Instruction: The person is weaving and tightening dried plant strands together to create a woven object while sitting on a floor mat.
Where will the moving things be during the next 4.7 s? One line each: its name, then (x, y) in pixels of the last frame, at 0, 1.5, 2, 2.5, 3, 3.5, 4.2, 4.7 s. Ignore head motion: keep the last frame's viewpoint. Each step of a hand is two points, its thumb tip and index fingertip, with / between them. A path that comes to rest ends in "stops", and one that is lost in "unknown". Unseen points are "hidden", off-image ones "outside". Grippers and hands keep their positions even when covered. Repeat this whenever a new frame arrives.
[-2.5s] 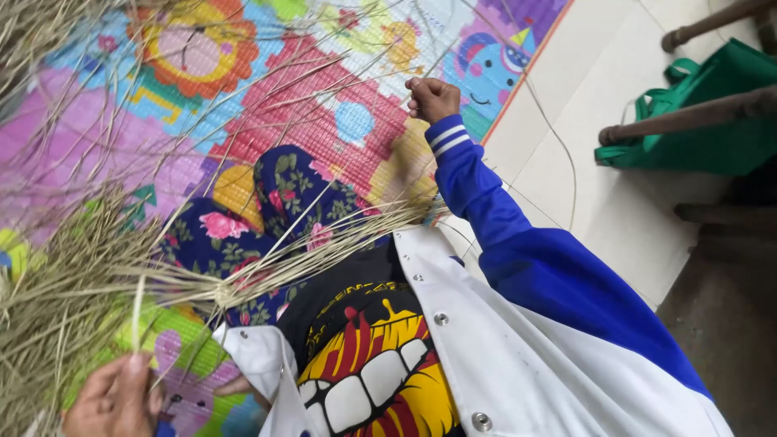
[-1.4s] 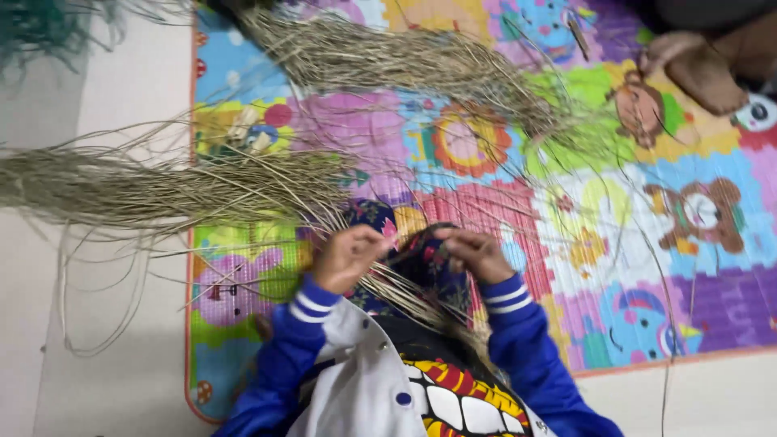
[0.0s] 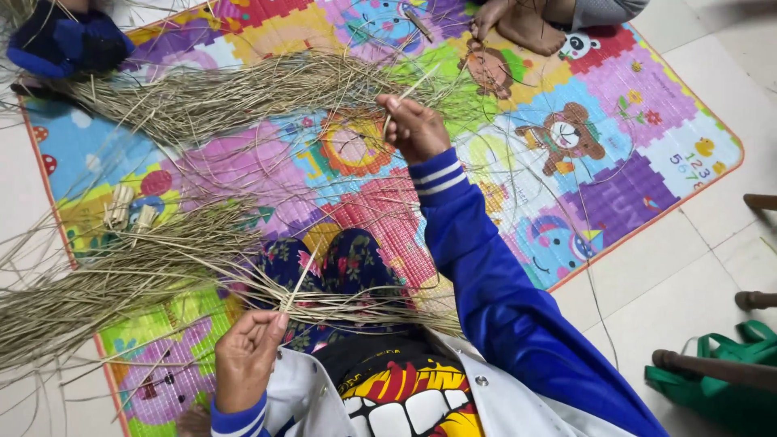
single long dried straw strand: (346, 188) (370, 216) (422, 214) (417, 195) (330, 270) (298, 253) (253, 309) (269, 299)
left hand: (285, 323)/(286, 321) (306, 351)/(307, 355) (256, 351)/(255, 362) (278, 321)/(285, 321) (321, 271)/(334, 271) (299, 265)/(307, 258) (105, 394)/(114, 378) (267, 303)/(260, 295)
right hand: (394, 102)/(382, 99) (445, 77)/(435, 76) (549, 98)/(547, 97) (578, 48)/(568, 56) (331, 282)/(333, 260) (308, 261)/(313, 252) (291, 291)/(294, 287) (294, 292)/(292, 288)

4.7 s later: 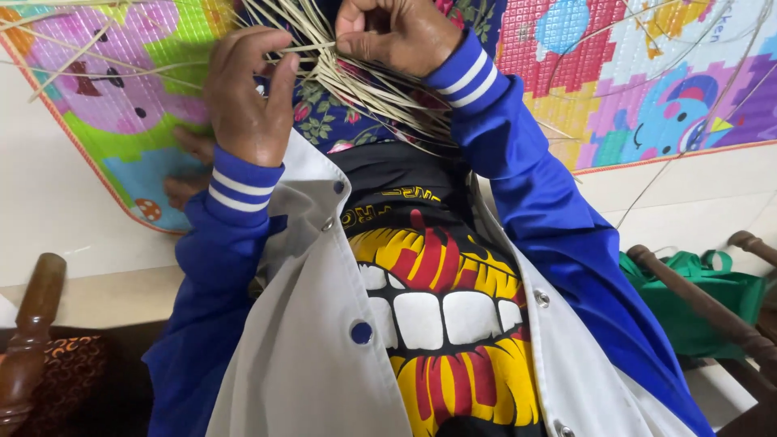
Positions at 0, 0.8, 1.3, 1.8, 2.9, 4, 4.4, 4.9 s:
single long dried straw strand: (297, 50) (223, 67) hidden hidden hidden hidden hidden hidden
left hand: (295, 58)/(286, 39) (309, 62)/(299, 53) (300, 68)/(278, 56) (306, 71)/(300, 64) (321, 73)/(320, 68) (323, 64)/(317, 65) (308, 72)/(311, 64) (302, 66)/(300, 56)
right hand: (339, 49)/(340, 43) (323, 53)/(331, 50) (322, 60)/(327, 58) (320, 60)/(326, 59) (330, 53)/(332, 52) (326, 110)/(325, 103) (319, 104)/(325, 107) (317, 98)/(312, 89)

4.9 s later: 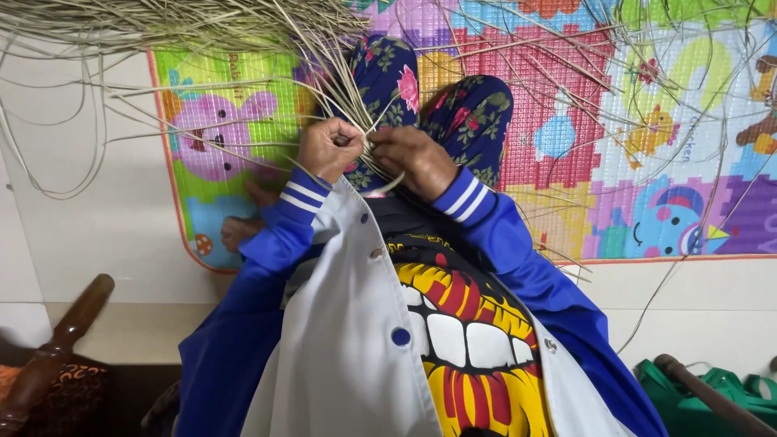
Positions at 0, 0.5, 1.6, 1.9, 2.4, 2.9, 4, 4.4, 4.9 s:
knotted bundle of dried straw strands: (367, 140) (374, 152) (376, 150) (376, 155) (383, 150) (371, 154) (380, 161) (388, 165) (393, 144)
left hand: (361, 142)/(361, 136) (367, 157)/(367, 151) (367, 154)/(365, 152) (367, 156)/(367, 148) (376, 162)/(376, 157) (365, 171)/(363, 164) (377, 154)/(372, 148) (398, 159)/(377, 158) (389, 145)/(380, 152)
right hand: (375, 156)/(372, 150) (373, 164)/(379, 159) (389, 167)/(396, 169) (387, 171)/(387, 169) (384, 157)/(383, 155) (373, 163)/(375, 147) (389, 193)/(385, 174) (387, 191)/(392, 181) (637, 184)/(662, 179)

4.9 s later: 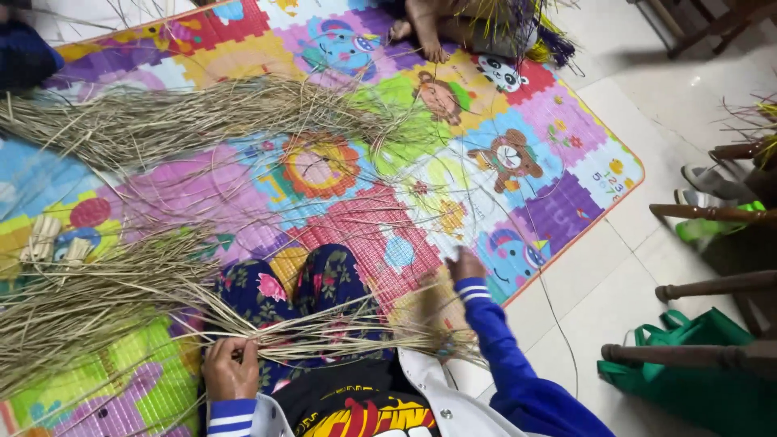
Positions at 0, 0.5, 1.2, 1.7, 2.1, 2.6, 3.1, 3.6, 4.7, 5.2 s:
knotted bundle of dried straw strands: (255, 340) (256, 326) (251, 352) (252, 335) (259, 344) (253, 333) (256, 335) (253, 329) (241, 331) (251, 325)
left hand: (252, 342)/(247, 352) (252, 333)/(247, 345) (47, 378)/(73, 376) (235, 353)/(242, 344) (214, 300)/(220, 299) (257, 341)/(244, 335) (257, 344)/(249, 338) (261, 333)/(254, 323) (256, 323)/(236, 317) (255, 330)/(233, 326)
right hand: (448, 258)/(458, 246) (282, 359)/(269, 338) (262, 371)/(274, 361) (262, 354)/(271, 346) (268, 355)/(270, 353) (275, 340)/(274, 336) (295, 249)/(292, 225) (252, 328)/(238, 327) (232, 340)/(228, 334) (249, 324)/(244, 321)

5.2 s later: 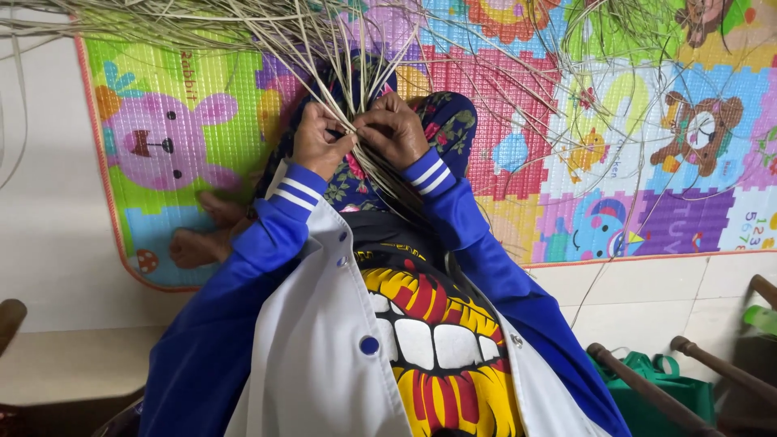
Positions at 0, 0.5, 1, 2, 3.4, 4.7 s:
left hand: (351, 136)/(334, 117) (355, 129)/(348, 123) (340, 128)/(338, 126) (344, 140)/(335, 131) (345, 128)/(341, 125) (353, 132)/(349, 131)
right hand: (358, 130)/(355, 124) (357, 130)/(356, 126) (356, 133)/(354, 126) (352, 136)/(352, 131) (350, 144)/(363, 136) (363, 149)/(367, 157)

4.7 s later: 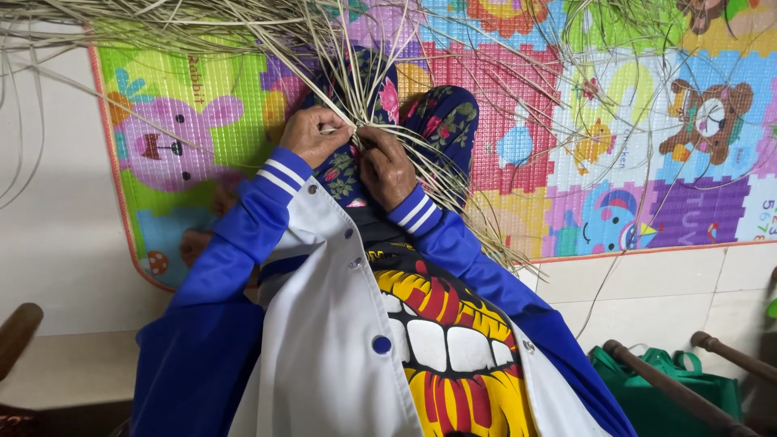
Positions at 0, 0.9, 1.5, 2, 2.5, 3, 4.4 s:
knotted bundle of dried straw strands: (357, 130) (344, 121) (350, 127) (358, 135) (361, 132) (361, 135) (348, 116)
right hand: (361, 150)/(365, 157) (340, 122)/(341, 116) (349, 132)/(350, 125) (356, 150)/(360, 153) (386, 139)/(388, 130) (360, 150)/(359, 154) (348, 116)/(355, 105)

